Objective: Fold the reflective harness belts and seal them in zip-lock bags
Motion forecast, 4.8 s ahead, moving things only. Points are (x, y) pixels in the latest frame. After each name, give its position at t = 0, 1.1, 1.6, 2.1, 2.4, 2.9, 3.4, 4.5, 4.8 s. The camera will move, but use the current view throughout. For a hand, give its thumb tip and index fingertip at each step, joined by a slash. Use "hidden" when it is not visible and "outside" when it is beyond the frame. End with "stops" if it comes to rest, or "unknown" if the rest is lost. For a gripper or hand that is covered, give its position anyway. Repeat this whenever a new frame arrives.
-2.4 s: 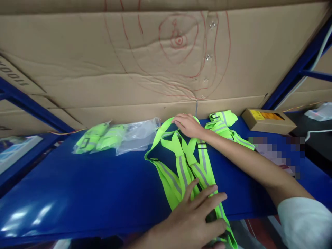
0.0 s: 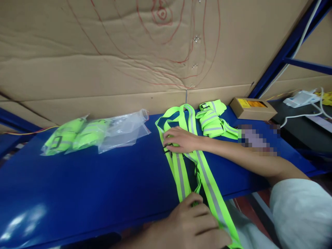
neon green reflective harness belt: (189, 165) (186, 156) (186, 157) (192, 158) (191, 157) (187, 154) (185, 151) stops
left hand: outside/(225, 238) (229, 225)/(219, 184) (204, 200)/(213, 186) (195, 168)/(209, 163) (204, 177)/(214, 169) (201, 161)/(205, 155) (197, 158)/(206, 151) (202, 167)/(210, 161) (189, 171)/(207, 155)
right hand: (166, 148)/(164, 146) (230, 223)/(213, 181) (214, 209)/(203, 204) (216, 206)/(205, 202) (215, 202)/(205, 197) (207, 191)/(197, 185) (200, 211)/(192, 191) (200, 188)/(197, 180) (200, 182)/(191, 173)

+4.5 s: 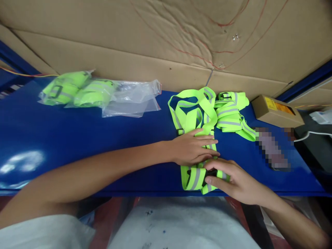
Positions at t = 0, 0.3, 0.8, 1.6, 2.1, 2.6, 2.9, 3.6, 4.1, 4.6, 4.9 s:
neon green reflective harness belt: (196, 138) (195, 137) (196, 136) (193, 130) (195, 140) (197, 143) (198, 147) (198, 149) (198, 148) (194, 143) (193, 143)
left hand: (209, 159)/(219, 155) (193, 159)/(216, 149) (206, 149)/(213, 149) (207, 147)/(212, 146) (206, 155)/(221, 149) (211, 150)/(218, 150) (212, 158)/(219, 156) (207, 164)/(217, 156) (208, 153)/(217, 150) (205, 147)/(212, 145) (209, 142)/(211, 142)
right hand: (206, 180)/(202, 171) (205, 173)/(200, 163) (204, 171)/(198, 165) (199, 168)/(194, 159) (198, 169)/(189, 161) (188, 209)/(183, 170) (190, 197)/(183, 180) (200, 185)/(188, 169) (197, 177)/(182, 164) (196, 160)/(186, 150) (188, 189)/(186, 153)

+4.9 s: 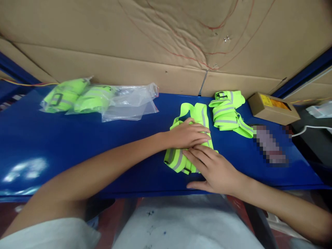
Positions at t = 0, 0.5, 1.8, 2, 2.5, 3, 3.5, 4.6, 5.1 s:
neon green reflective harness belt: (191, 142) (190, 139) (194, 148) (195, 148) (196, 149) (198, 154) (203, 159) (206, 157) (203, 156)
left hand: (206, 140)/(209, 141) (207, 143)/(208, 144) (174, 181)/(175, 185) (176, 171)/(175, 172) (184, 170)/(209, 151) (186, 182)/(210, 155) (203, 156)/(216, 146) (212, 137)/(205, 129) (212, 133)/(204, 129)
right hand: (187, 186)/(184, 152) (193, 174)/(188, 155) (199, 183)/(191, 159) (199, 184)/(191, 159) (197, 201)/(187, 167) (198, 183)/(191, 178) (203, 188)/(197, 182) (200, 159)/(207, 161) (199, 154)/(191, 142)

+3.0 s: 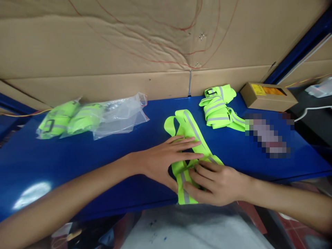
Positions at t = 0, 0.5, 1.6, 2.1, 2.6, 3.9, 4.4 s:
neon green reflective harness belt: (192, 158) (197, 162) (200, 159) (197, 159) (199, 154) (201, 152) (195, 150)
left hand: (182, 188)/(203, 157) (198, 159)/(210, 147) (206, 137)/(198, 130) (205, 133)/(197, 129) (205, 132)/(198, 128) (202, 139)/(200, 134) (199, 134)/(199, 133)
right hand: (194, 188)/(186, 184) (200, 192)/(192, 187) (190, 164)/(200, 164) (190, 159)/(182, 147) (190, 184)/(183, 155) (189, 157)/(184, 147) (188, 151)/(180, 139)

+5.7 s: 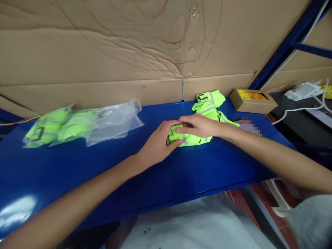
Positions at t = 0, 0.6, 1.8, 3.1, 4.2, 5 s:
neon green reflective harness belt: (189, 136) (184, 137) (181, 137) (183, 125) (181, 134) (181, 138)
clear zip-lock bag: (115, 120) (115, 120) (115, 120) (126, 116) (149, 133) (152, 134)
left hand: (183, 141)/(180, 126) (180, 133)/(179, 131) (182, 140)/(177, 135) (146, 117)/(133, 91) (180, 151)/(178, 120) (181, 152)/(181, 124)
right hand: (176, 132)/(183, 131) (181, 147)/(181, 129) (181, 148)/(181, 133) (184, 128)/(185, 123) (186, 134)/(183, 131) (186, 136)/(183, 134)

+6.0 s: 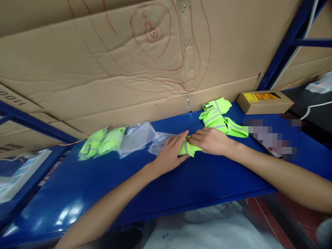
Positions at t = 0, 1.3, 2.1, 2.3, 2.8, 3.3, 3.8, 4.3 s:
neon green reflective harness belt: (191, 147) (194, 136) (194, 150) (193, 152) (186, 150) (181, 146) (172, 148) (171, 150)
clear zip-lock bag: (163, 144) (170, 134) (172, 149) (169, 149) (168, 148) (166, 147) (168, 148) (171, 150)
left hand: (191, 158)/(189, 132) (185, 149)/(185, 135) (196, 168)/(196, 139) (193, 163)/(192, 138) (194, 162)/(190, 138) (191, 157)/(184, 135) (195, 157)/(188, 140) (197, 164)/(194, 138)
right hand: (194, 144)/(192, 142) (191, 142)/(195, 136) (186, 152)/(188, 149) (184, 151)/(182, 146) (184, 151)/(185, 135) (191, 147)/(179, 132) (186, 150)/(183, 137) (186, 148)/(189, 147)

